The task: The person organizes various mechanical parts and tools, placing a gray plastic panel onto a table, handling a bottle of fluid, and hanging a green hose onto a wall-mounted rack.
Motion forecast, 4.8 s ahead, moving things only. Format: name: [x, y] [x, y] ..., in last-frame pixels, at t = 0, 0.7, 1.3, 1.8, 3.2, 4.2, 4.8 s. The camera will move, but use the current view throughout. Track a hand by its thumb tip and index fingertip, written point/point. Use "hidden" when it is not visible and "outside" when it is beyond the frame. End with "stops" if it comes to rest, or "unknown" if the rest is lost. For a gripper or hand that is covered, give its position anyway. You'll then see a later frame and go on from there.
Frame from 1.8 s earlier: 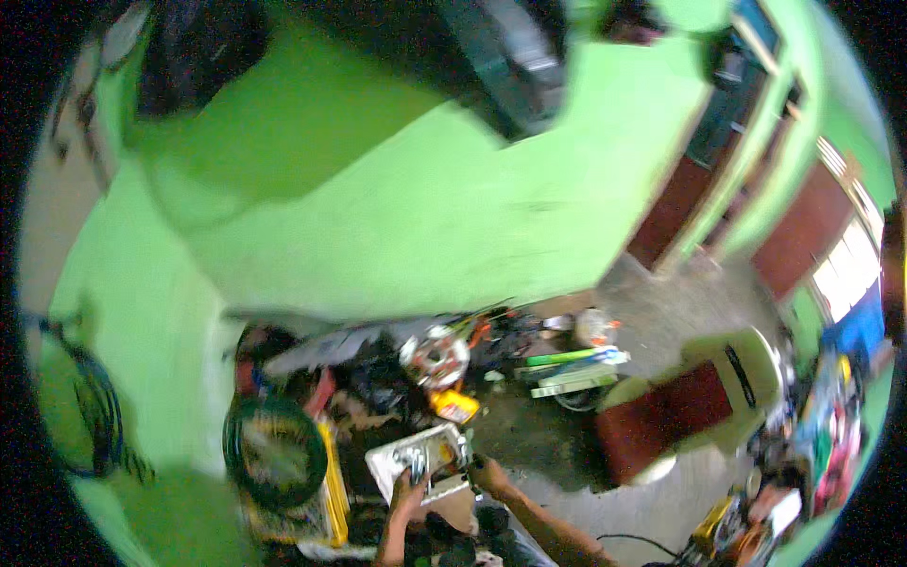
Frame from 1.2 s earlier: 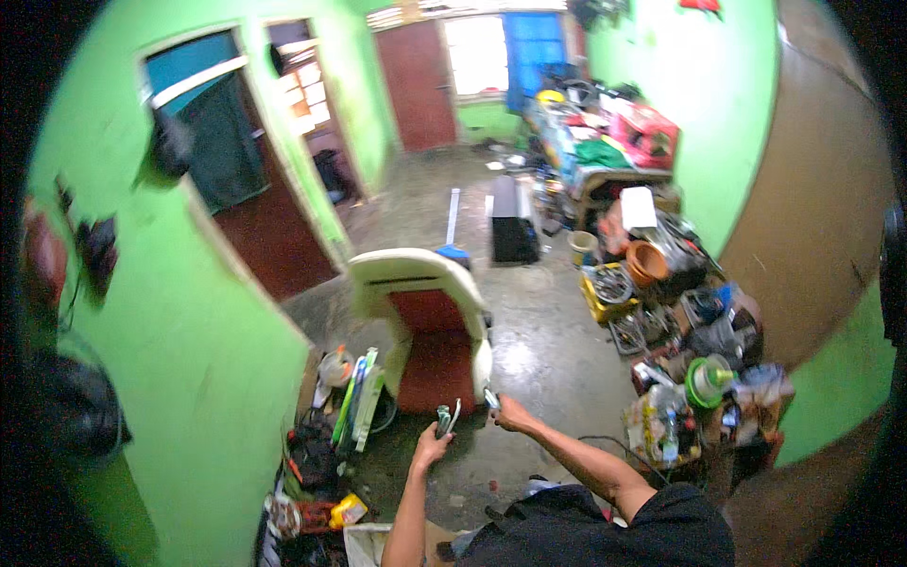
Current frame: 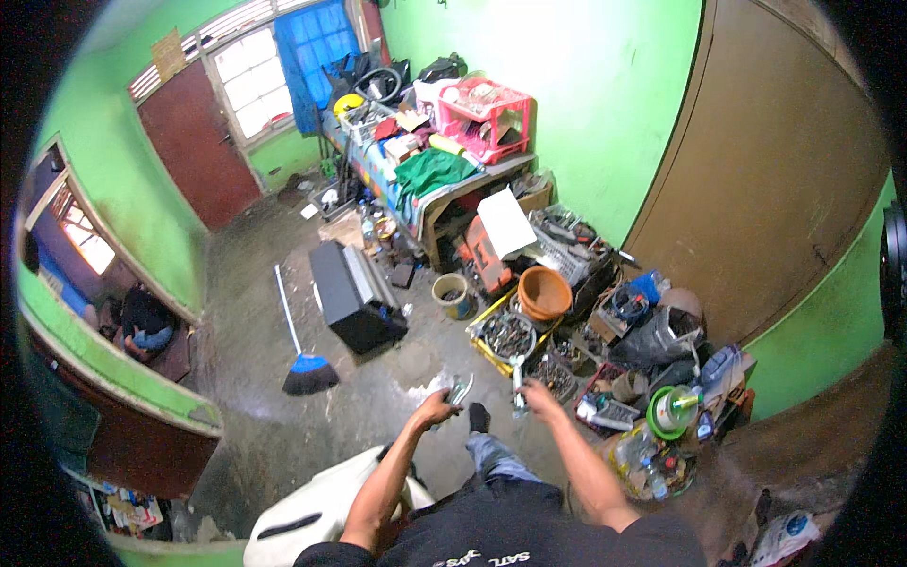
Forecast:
bunch of curved silver metal tools: [459, 390] [489, 250] [518, 219] [538, 206] [568, 217] hidden hidden
short silver metal tool: [519, 387] [541, 259] [542, 281] [558, 227] hidden hidden hidden
left hand: [467, 407]/[461, 401] [487, 263]/[487, 261] [515, 225]/[515, 227] [534, 214]/[534, 214] [542, 231]/[552, 225] [504, 361]/[508, 365] [580, 420]/[572, 420]
right hand: [522, 388]/[518, 384] [536, 271]/[538, 267] [538, 285]/[548, 285] [561, 235]/[564, 230] [558, 246]/[567, 243] [445, 450]/[448, 463] [449, 480]/[448, 478]

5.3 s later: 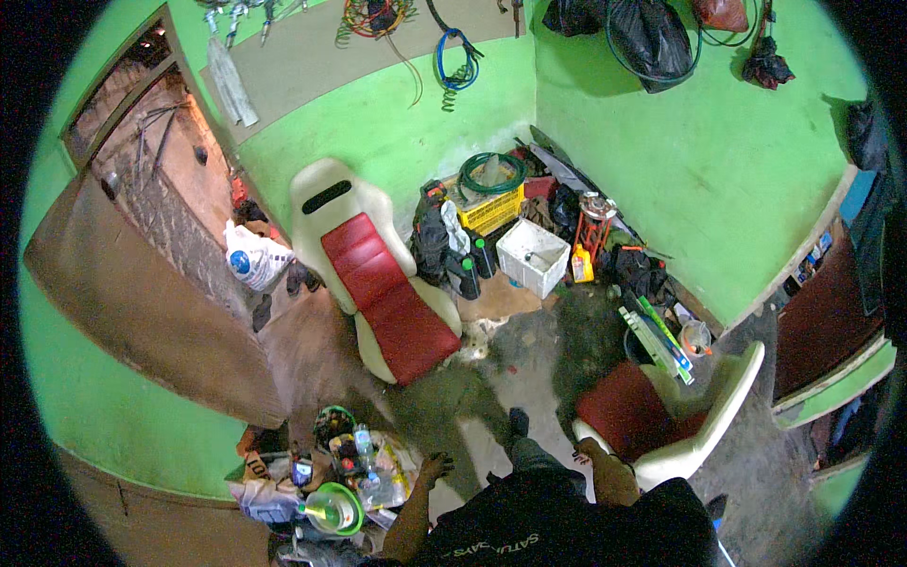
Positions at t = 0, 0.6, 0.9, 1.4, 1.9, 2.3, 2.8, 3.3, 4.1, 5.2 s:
white bottle with red nozzle: hidden hidden [554, 271] [554, 271] [554, 271] [548, 280] [531, 245] [525, 239] stops
black cable bundle: hidden hidden [529, 258] [529, 258] [529, 258] [536, 270] [542, 243] [536, 231] stops
left hand: [444, 456]/[448, 452] [471, 340]/[477, 343] [481, 286]/[483, 290] [494, 270]/[492, 272] [524, 255]/[525, 253] [531, 271]/[532, 272] [535, 250]/[532, 252] [526, 248]/[522, 243] [518, 245]/[513, 241] [526, 246]/[520, 240]
right hand: [573, 447]/[572, 449] [602, 361]/[604, 360] [589, 322]/[592, 326] [559, 280]/[557, 278] [545, 277]/[544, 275] [550, 280]/[550, 276] [534, 259]/[537, 261] [550, 290]/[559, 291] [546, 285]/[548, 276] [550, 265]/[554, 259]

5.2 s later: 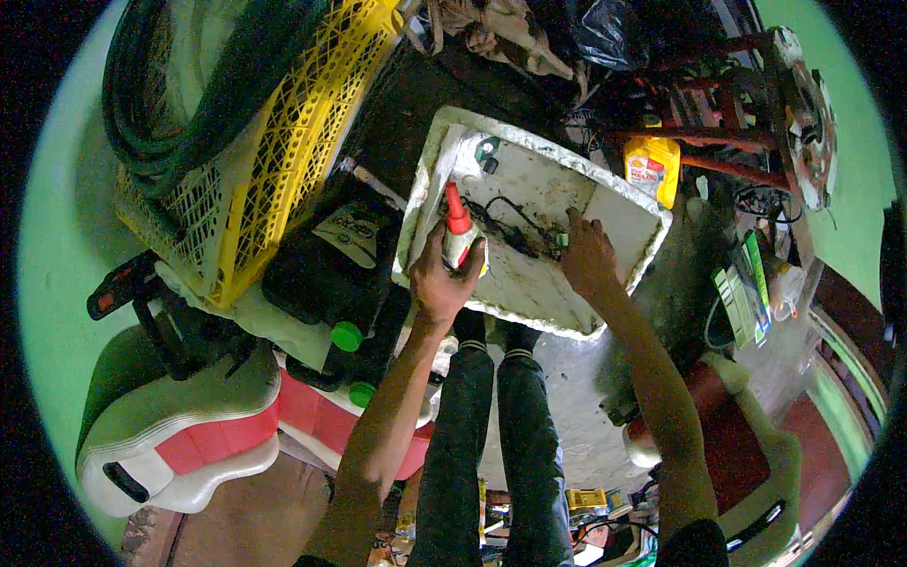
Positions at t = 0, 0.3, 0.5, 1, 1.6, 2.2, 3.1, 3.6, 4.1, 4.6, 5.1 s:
white bottle with red nozzle: [461, 238] [443, 243] [456, 238] [450, 239] [455, 238] [461, 233] outside outside outside outside [585, 524]
black cable bundle: [519, 232] [500, 224] [513, 220] [521, 221] [479, 171] [513, 190] hidden outside outside outside [574, 528]
small teal and white ring part: [486, 150] [486, 150] [486, 150] [486, 150] [487, 148] [508, 179] outside outside outside [573, 566] [569, 518]
small silver wrench: hidden hidden hidden hidden hidden hidden outside outside outside outside [568, 511]
left hand: [480, 245]/[447, 220] [470, 245]/[432, 227] [475, 245]/[436, 225] [472, 245]/[439, 227] [478, 247]/[441, 225] [481, 244]/[447, 217] outside outside outside outside [582, 526]/[585, 521]
right hand: [567, 242]/[569, 210] [524, 232]/[524, 217] [523, 241]/[524, 236] [538, 230]/[542, 218] [496, 177]/[486, 153] [515, 207]/[520, 179] outside outside outside outside [571, 517]/[559, 509]

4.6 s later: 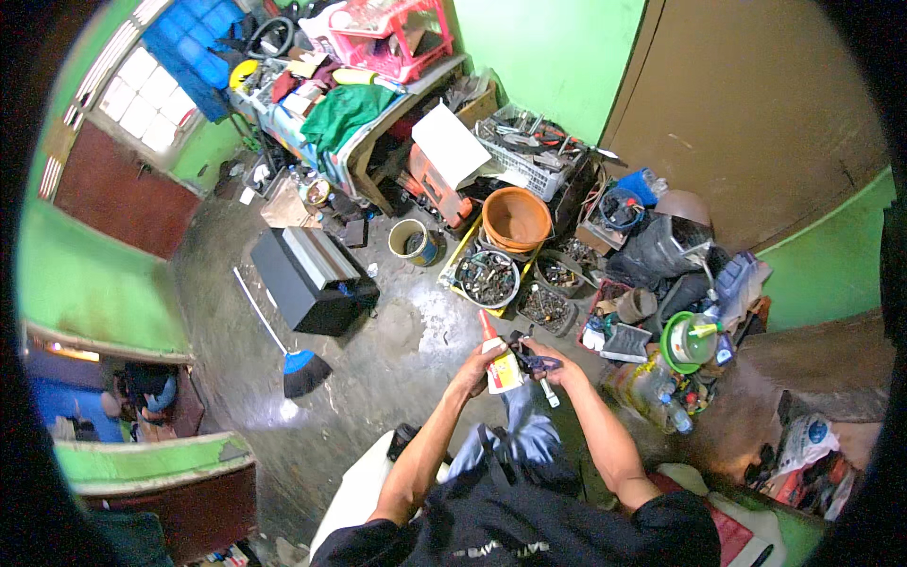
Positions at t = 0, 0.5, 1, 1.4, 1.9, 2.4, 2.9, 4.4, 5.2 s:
white bottle with red nozzle: [499, 361] [476, 287] [481, 290] [475, 230] [467, 184] [472, 243] [540, 303] hidden hidden
black cable bundle: [531, 363] [495, 294] hidden hidden hidden hidden hidden hidden hidden
small teal and white ring part: [521, 339] [497, 275] hidden hidden hidden hidden hidden hidden hidden
small silver wrench: [548, 391] [505, 315] [525, 296] [526, 207] [519, 146] hidden hidden hidden hidden
left hand: [506, 346]/[507, 345] [480, 284]/[475, 285] [479, 282]/[475, 283] [470, 222]/[464, 220] [460, 174]/[461, 176] [472, 233]/[474, 233] [530, 299]/[535, 294] [546, 351]/[554, 352] [620, 512]/[618, 510]
right hand: [527, 339]/[518, 352] [496, 285]/[510, 289] [521, 293]/[524, 292] [528, 213]/[527, 207] [515, 147]/[520, 140] [473, 246]/[485, 242] [546, 303]/[552, 300] [573, 454]/[576, 453] [488, 541]/[494, 534]

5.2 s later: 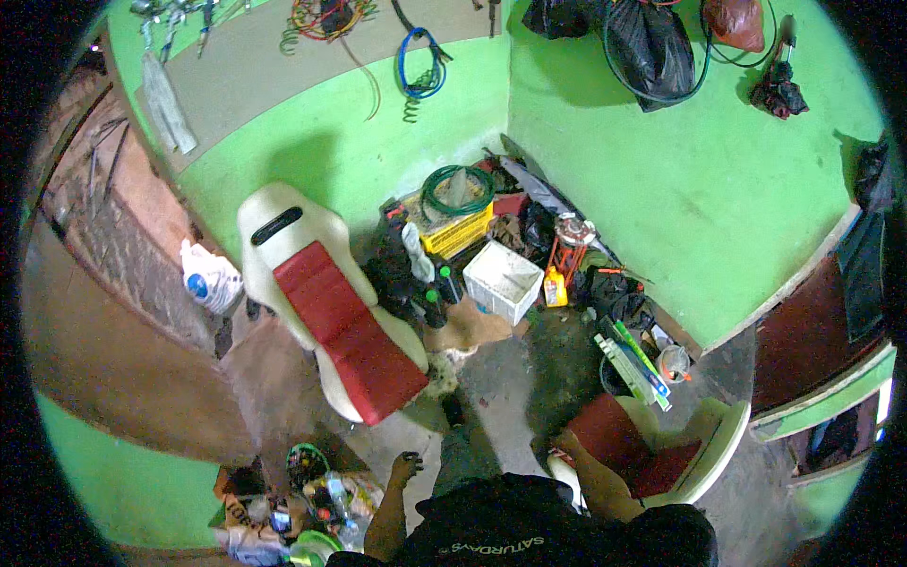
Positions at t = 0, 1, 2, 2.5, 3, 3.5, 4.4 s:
gray plastic motorcycle panel: [536, 189] [536, 189] [539, 196] [548, 162] [513, 108] [533, 150] [640, 549]
left hand: [418, 455]/[419, 452] [466, 280]/[469, 280] [498, 224]/[499, 227] [524, 194]/[521, 193] [532, 125]/[528, 122] [512, 152]/[518, 159] [594, 510]/[618, 510]
right hand: [555, 431]/[546, 434] [573, 281]/[562, 285] [558, 212]/[560, 206] [567, 174]/[566, 172] [549, 132]/[543, 120] [543, 191]/[569, 178] [565, 561]/[555, 565]

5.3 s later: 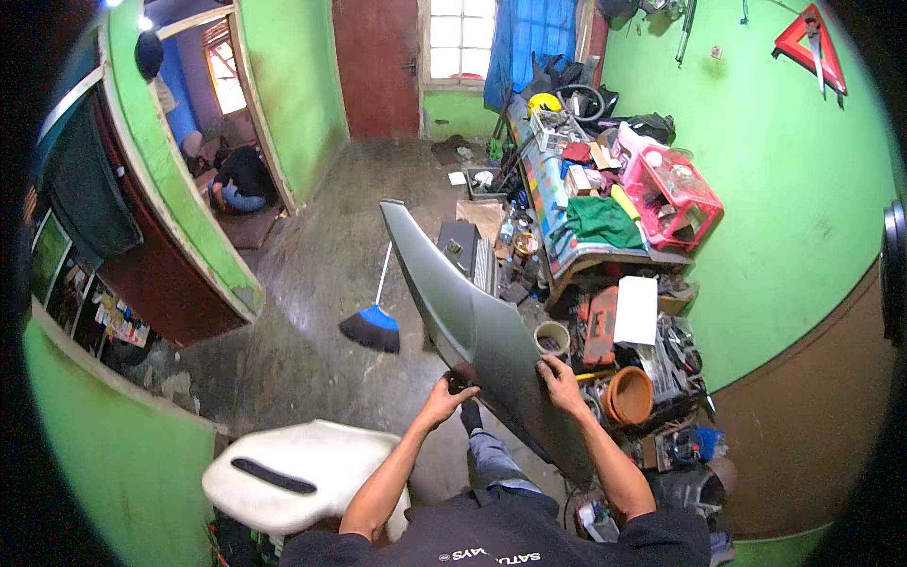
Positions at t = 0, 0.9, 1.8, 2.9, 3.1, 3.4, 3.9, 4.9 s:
gray plastic motorcycle panel: [479, 340] [421, 161] [455, 105] [570, 62] [584, 55] [590, 64] [579, 89] [578, 101]
left hand: [477, 390]/[469, 377] [410, 176]/[409, 180] [448, 107]/[450, 122] [562, 62]/[564, 67] [577, 56]/[578, 58] [583, 67]/[582, 69] [574, 92]/[571, 94] [567, 106]/[572, 99]
right hand: [539, 365]/[541, 360] [448, 166]/[455, 172] [453, 118]/[468, 99] [562, 74]/[577, 61] [579, 69]/[593, 57] [587, 79]/[599, 67] [578, 102]/[590, 92] [577, 115]/[584, 109]

